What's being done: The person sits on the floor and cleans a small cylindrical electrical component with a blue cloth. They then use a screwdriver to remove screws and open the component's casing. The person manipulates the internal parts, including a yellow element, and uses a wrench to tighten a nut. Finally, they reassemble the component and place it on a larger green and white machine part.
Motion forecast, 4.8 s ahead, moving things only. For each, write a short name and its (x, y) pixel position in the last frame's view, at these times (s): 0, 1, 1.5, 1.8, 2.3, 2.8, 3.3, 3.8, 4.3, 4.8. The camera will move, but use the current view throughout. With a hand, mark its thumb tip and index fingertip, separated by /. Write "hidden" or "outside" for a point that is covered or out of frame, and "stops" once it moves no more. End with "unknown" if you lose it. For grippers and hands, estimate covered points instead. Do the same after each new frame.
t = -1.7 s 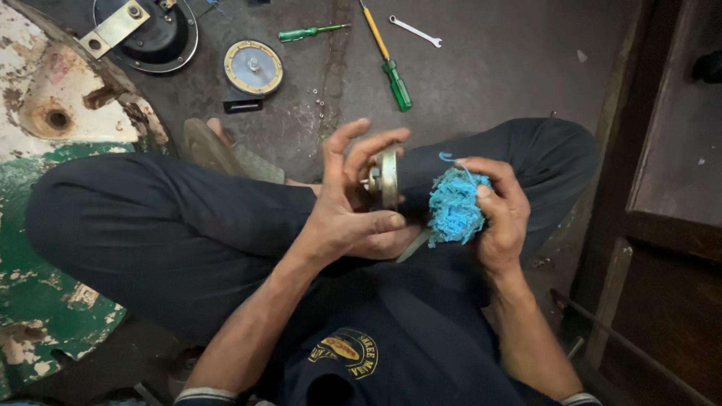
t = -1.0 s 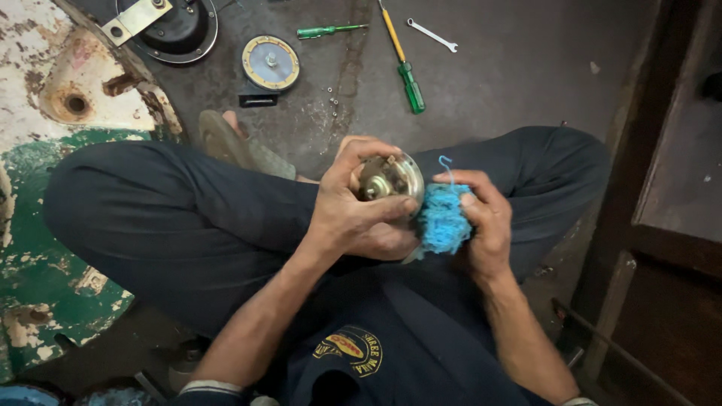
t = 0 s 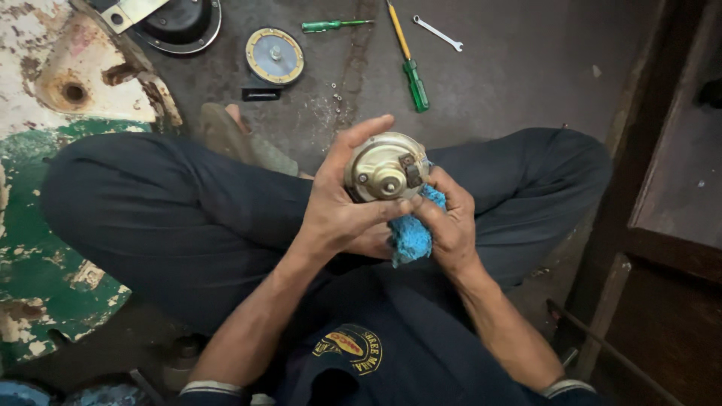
round metal horn housing: (387, 173) (82, 261) (106, 239) (102, 230) (87, 233) (85, 235) (81, 231) (86, 231) (87, 233) (92, 232)
blue cloth wad: (414, 231) (451, 109) stops
small dark sandpaper strip: hidden outside outside (337, 1) (146, 192) (152, 198) (145, 194) hidden hidden hidden
left hand: (409, 208)/(386, 121) (129, 256)/(28, 239) (162, 242)/(87, 220) (156, 228)/(73, 219) (141, 220)/(46, 210) (141, 217)/(48, 210) (139, 215)/(47, 205) (139, 214)/(49, 207) (135, 215)/(48, 204) (140, 217)/(53, 205)
right hand: (417, 201)/(408, 186) outside outside (306, 3)/(307, 5) (153, 185)/(154, 184) (156, 188)/(159, 181) (153, 186)/(167, 187) (146, 184)/(163, 186) (149, 180)/(166, 184) (155, 178)/(172, 182)

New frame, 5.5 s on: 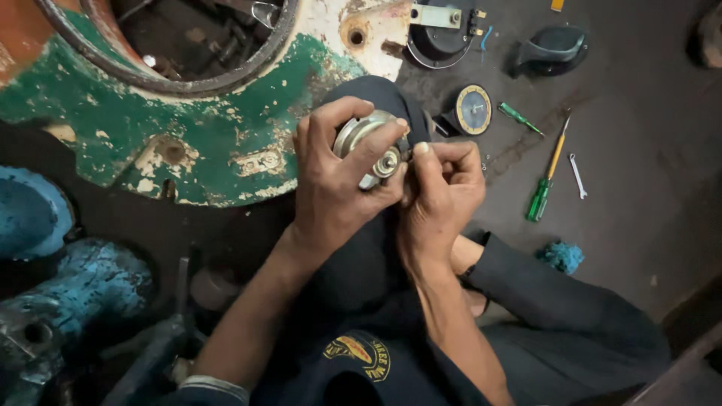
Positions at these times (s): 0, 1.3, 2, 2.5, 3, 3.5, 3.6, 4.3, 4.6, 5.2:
round metal horn housing: (371, 149) (370, 147) (373, 161) (389, 158) (386, 169) (384, 161) (387, 170) (384, 165) stops
right hand: (423, 154)/(430, 168) (416, 154)/(424, 167) (418, 160)/(424, 173) (421, 170)/(423, 171) (410, 160)/(416, 164) (412, 159)/(414, 163) stops

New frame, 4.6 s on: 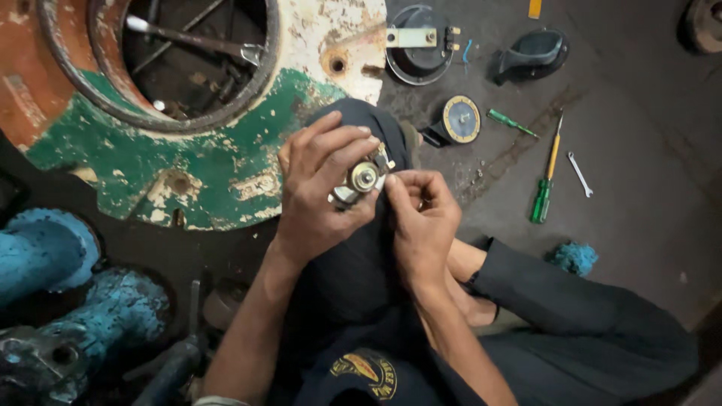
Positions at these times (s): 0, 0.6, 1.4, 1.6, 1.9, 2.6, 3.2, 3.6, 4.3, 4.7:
round metal horn housing: (362, 174) (362, 171) (356, 165) (355, 163) (351, 168) (353, 169) (363, 190) (364, 194) (364, 200) (365, 205)
small dark sandpaper strip: hidden hidden (388, 178) (388, 175) (379, 167) (440, 195) (391, 184) (393, 178) hidden hidden
left hand: (372, 184)/(371, 137) (372, 183)/(372, 137) (369, 197)/(349, 122) (374, 197)/(347, 120) (376, 195)/(351, 120) (388, 206)/(344, 119) (376, 217)/(388, 153) (375, 222)/(382, 144) (369, 225)/(385, 143) (365, 233)/(388, 146)
right hand: (392, 162)/(397, 165) (390, 162)/(395, 165) (396, 185)/(402, 176) (398, 177)/(404, 170) (387, 178)/(386, 166) (446, 198)/(447, 185) (404, 197)/(416, 186) (405, 197)/(412, 178) (402, 226)/(442, 136) (461, 264)/(446, 172)

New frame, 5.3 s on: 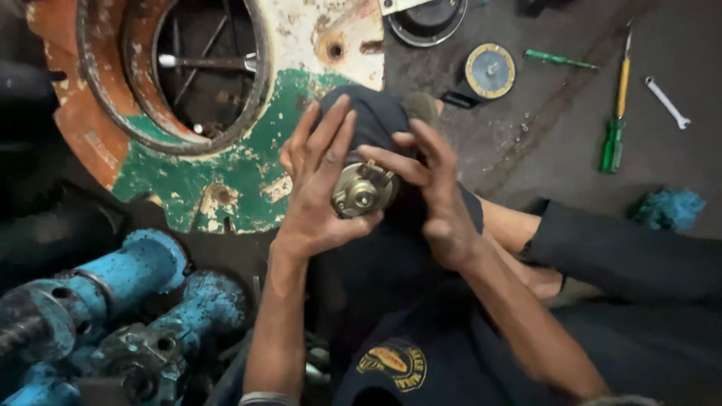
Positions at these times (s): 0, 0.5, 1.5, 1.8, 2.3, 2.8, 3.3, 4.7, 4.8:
round metal horn housing: (364, 189) (365, 189) (362, 178) (362, 184) (363, 183) (366, 183) (364, 181) (604, 121) (601, 128)
left hand: (379, 215)/(351, 114) (380, 220)/(353, 113) (382, 202)/(349, 111) (378, 207)/(351, 111) (384, 209)/(351, 113) (387, 204)/(358, 107) (390, 210)/(339, 109) (618, 151)/(656, 66) (607, 151)/(665, 67)
right hand: (439, 236)/(423, 131) (446, 241)/(424, 140) (450, 246)/(431, 152) (444, 248)/(423, 155) (449, 252)/(423, 163) (437, 237)/(417, 152) (381, 224)/(404, 160) (626, 177)/(700, 119) (605, 201)/(675, 136)

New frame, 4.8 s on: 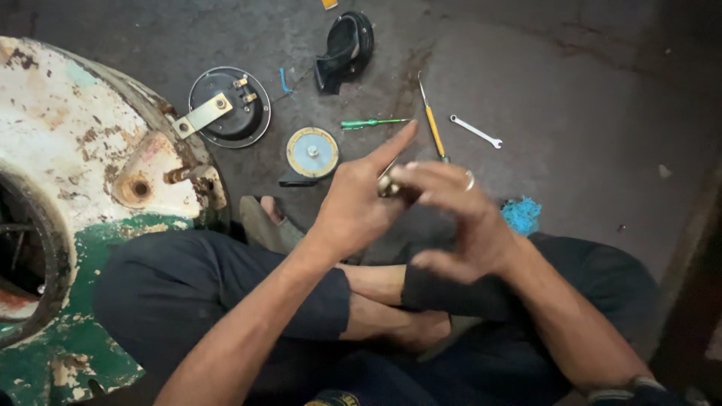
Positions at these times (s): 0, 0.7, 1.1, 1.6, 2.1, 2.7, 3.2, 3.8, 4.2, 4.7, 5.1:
round metal horn housing: (390, 182) (390, 179) (386, 177) (387, 176) (386, 176) (392, 164) (401, 167) (398, 174) (400, 170) (399, 173) (405, 174)
left hand: (406, 197)/(412, 120) (406, 201)/(404, 129) (402, 196)/(405, 126) (410, 194)/(409, 121) (414, 192)/(408, 118) (412, 185)/(407, 123) (422, 186)/(413, 131) (420, 186)/(413, 137) (428, 181)/(408, 140) (428, 193)/(407, 141) (432, 198)/(417, 145)
right hand: (409, 252)/(422, 192) (407, 269)/(417, 186) (388, 282)/(404, 201) (392, 270)/(411, 192) (396, 268)/(411, 194) (410, 247)/(430, 166) (412, 250)/(439, 160) (408, 248)/(420, 156) (415, 200)/(460, 135) (423, 167)/(425, 152) (434, 155)/(435, 143)

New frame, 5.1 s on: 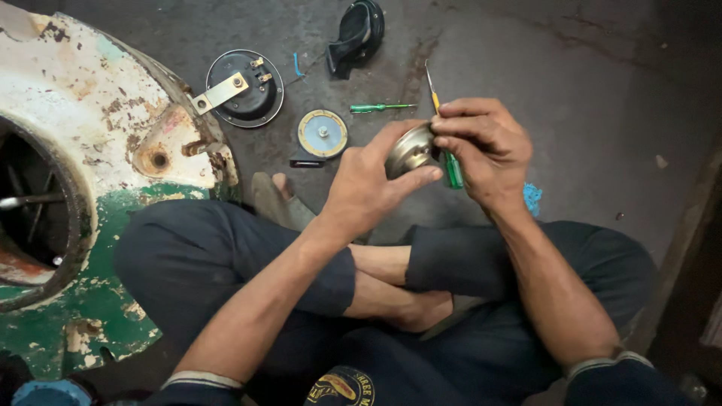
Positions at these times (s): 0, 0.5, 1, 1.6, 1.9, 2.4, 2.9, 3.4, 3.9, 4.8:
small dark sandpaper strip: (433, 133) (445, 134) (450, 130) (449, 133) hidden hidden hidden hidden hidden hidden
left hand: (437, 175)/(424, 124) (442, 166)/(421, 116) (455, 183)/(439, 112) (426, 163)/(417, 113) (423, 162)/(412, 112) (418, 159)/(425, 101) (419, 158)/(421, 107) (420, 161)/(419, 111) (427, 162)/(424, 116) (426, 166)/(422, 119)
right hand: (439, 136)/(441, 123) (452, 133)/(461, 122) (454, 136)/(466, 127) (452, 138)/(455, 126) (443, 144)/(440, 128) (441, 165)/(424, 143) (429, 163)/(419, 141) (434, 163)/(422, 136) stops

